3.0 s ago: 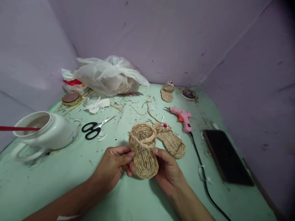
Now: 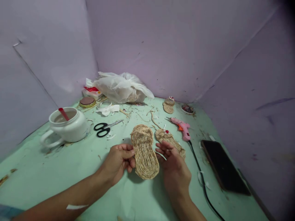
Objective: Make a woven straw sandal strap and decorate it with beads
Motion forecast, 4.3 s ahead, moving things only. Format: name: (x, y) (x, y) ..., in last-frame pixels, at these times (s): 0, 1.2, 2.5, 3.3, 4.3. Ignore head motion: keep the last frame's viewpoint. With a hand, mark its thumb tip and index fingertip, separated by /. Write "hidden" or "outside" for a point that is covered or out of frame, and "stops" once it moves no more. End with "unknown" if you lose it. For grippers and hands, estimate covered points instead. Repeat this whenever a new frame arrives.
woven straw sandal with plain braided straps: (145, 153) (142, 158) (142, 146) (143, 145) (139, 148)
left hand: (137, 151)/(135, 153) (134, 157)/(133, 158) (125, 140)/(123, 133) (129, 144)/(129, 143) (128, 145)/(134, 141)
right hand: (172, 149)/(166, 144) (150, 137)/(148, 140) (150, 150)/(151, 143) (215, 129)/(219, 148) (146, 154)/(143, 154)

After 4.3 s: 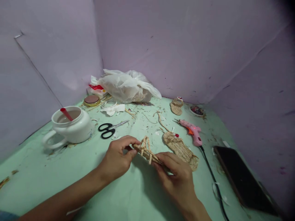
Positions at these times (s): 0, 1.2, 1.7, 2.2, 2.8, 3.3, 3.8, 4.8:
woven straw sandal with plain braided straps: (147, 153) (142, 132) (142, 132) (142, 132) (143, 135) (144, 136) stops
pink hot glue gun: (193, 131) (193, 131) (193, 131) (195, 125) (196, 143) (188, 158) stops
left hand: (135, 150)/(141, 146) (129, 137)/(129, 134) (127, 138)/(128, 134) (128, 138)/(129, 136) (128, 140)/(131, 140) (128, 140)/(131, 139) (129, 141)/(132, 142) (129, 141)/(132, 142)
right hand: (156, 161)/(151, 161) (206, 131)/(201, 127) (208, 126)/(209, 126) (192, 131)/(195, 131) (193, 159)/(185, 150) (189, 171)/(179, 165) (185, 172)/(177, 166) (184, 171)/(177, 165)

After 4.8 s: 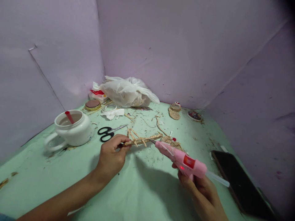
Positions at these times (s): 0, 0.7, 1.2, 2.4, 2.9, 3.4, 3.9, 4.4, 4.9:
woven straw sandal with plain braided straps: (143, 140) (143, 141) (143, 141) (148, 148) (147, 150) (147, 149) (146, 150) (146, 151) (149, 146)
pink hot glue gun: (183, 161) (182, 162) (180, 164) (178, 146) (172, 141) (172, 143) (169, 143) (169, 149) (194, 149)
left hand: (127, 144)/(131, 144) (128, 145)/(131, 145) (129, 145)/(132, 145) (133, 149)/(137, 151) (134, 152)/(138, 154) (132, 150)/(137, 152) (134, 151)/(137, 153) (131, 152)/(137, 154) (128, 150)/(137, 151)
right hand: (181, 174)/(175, 168) (181, 175)/(175, 171) (180, 177)/(173, 173) (156, 154)/(157, 156) (150, 153)/(154, 158) (154, 153)/(158, 155) (151, 152)/(155, 155) (154, 158)/(154, 162) (171, 155)/(173, 159)

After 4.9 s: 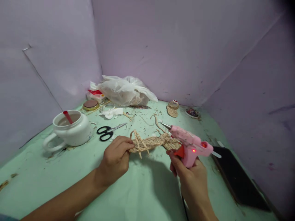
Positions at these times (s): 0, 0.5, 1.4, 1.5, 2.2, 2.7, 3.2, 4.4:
woven straw sandal with plain braided straps: (147, 144) (150, 146) (142, 139) (142, 139) (143, 140) (142, 140) (142, 140) (139, 140)
pink hot glue gun: (191, 145) (196, 146) (177, 158) (177, 158) (176, 159) (178, 159) (179, 159) (174, 163)
left hand: (127, 148)/(136, 149) (127, 151)/(137, 154) (127, 141)/(129, 142) (127, 141)/(130, 142) (127, 143)/(130, 143) (127, 141)/(130, 142) (127, 142)/(130, 143) (127, 144)/(131, 144)
right hand: (169, 152)/(171, 155) (178, 156)/(177, 152) (171, 171)/(167, 173) (170, 171)/(166, 170) (170, 171)/(168, 172) (171, 173)/(170, 173) (172, 171)/(170, 172) (168, 178)/(167, 168)

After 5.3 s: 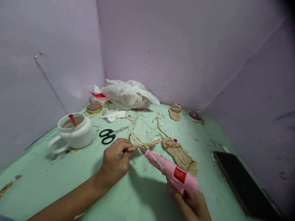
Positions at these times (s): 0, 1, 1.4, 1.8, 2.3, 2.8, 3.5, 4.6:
woven straw sandal with plain braided straps: (144, 145) (144, 145) (147, 145) (145, 147) (145, 148) (145, 147) (144, 147) (149, 151)
pink hot glue gun: (173, 171) (180, 168) (178, 170) (176, 170) (177, 171) (178, 171) (183, 170) (194, 132)
left hand: (130, 147)/(134, 150) (130, 148)/(134, 149) (129, 149)/(135, 150) (131, 149)/(136, 151) (132, 150)/(136, 151) (130, 149)/(135, 151) (130, 149)/(135, 150) (130, 152)/(140, 152)
right hand: (168, 187)/(167, 171) (174, 182)/(168, 175) (175, 186)/(168, 180) (173, 186)/(168, 179) (174, 188)/(170, 179) (175, 186)/(171, 177) (178, 183)/(173, 179) (193, 131)/(193, 131)

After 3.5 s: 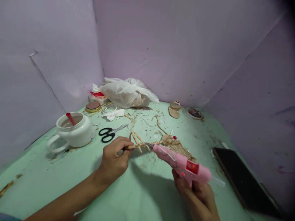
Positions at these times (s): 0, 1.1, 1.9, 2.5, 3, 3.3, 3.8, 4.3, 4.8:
woven straw sandal with plain braided straps: (143, 144) (149, 148) (151, 158) (149, 157) (150, 157) (149, 158) (149, 158) (149, 158) (145, 142)
pink hot glue gun: (183, 166) (193, 129) (191, 133) stops
left hand: (129, 147)/(134, 148) (130, 149)/(139, 149) (137, 155)/(139, 149) (136, 156)/(139, 150) (135, 156)/(139, 151) (135, 156)/(139, 151) (135, 156)/(140, 151) (136, 157)/(135, 150) (150, 157)/(151, 150)
right hand: (178, 178)/(172, 175) (192, 128)/(192, 128) (163, 161)/(161, 153) (161, 160)/(155, 155) (160, 160)/(159, 152) (161, 161)/(156, 158) (161, 161)/(157, 158) (160, 162)/(154, 148) (147, 161)/(150, 145)

